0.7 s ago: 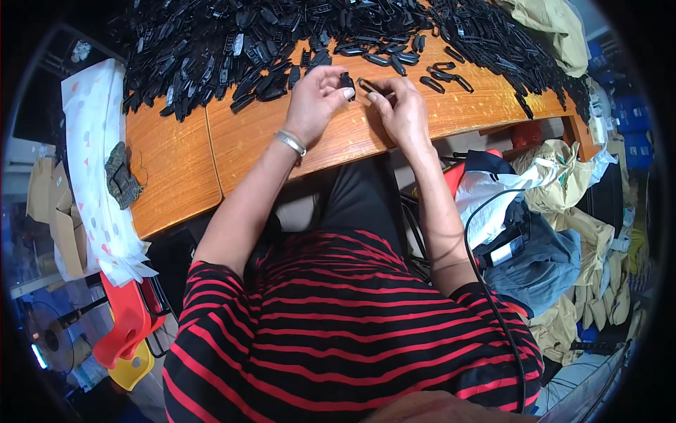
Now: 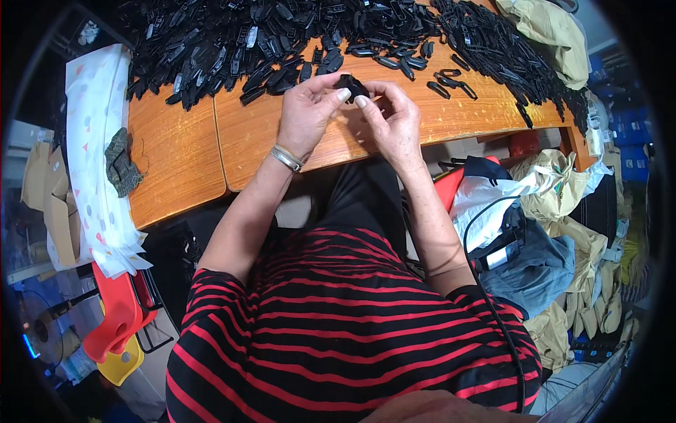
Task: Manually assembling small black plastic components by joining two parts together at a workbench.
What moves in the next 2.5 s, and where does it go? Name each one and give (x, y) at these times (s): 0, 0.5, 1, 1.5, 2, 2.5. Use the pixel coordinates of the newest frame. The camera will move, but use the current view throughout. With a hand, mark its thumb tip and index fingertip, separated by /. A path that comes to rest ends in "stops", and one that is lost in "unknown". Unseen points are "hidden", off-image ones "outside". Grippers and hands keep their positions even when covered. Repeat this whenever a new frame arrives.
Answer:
black plastic clip body: (346, 86) (346, 99) (329, 114) (343, 122) hidden hidden
black plastic oblong loop: (360, 89) (354, 106) hidden hidden hidden hidden
black plastic oblong loop: (386, 62) (386, 62) (386, 62) (386, 62) (386, 62) (356, 70)
left hand: (345, 93)/(345, 77) (350, 103)/(353, 83) (328, 108)/(335, 104) (347, 132)/(349, 110) (190, 203)/(187, 202) (250, 101)/(246, 93)
right hand: (359, 98)/(366, 86) (348, 112)/(361, 96) (317, 129)/(326, 101) (329, 130)/(324, 106) (392, 78)/(399, 68) (360, 82)/(375, 83)

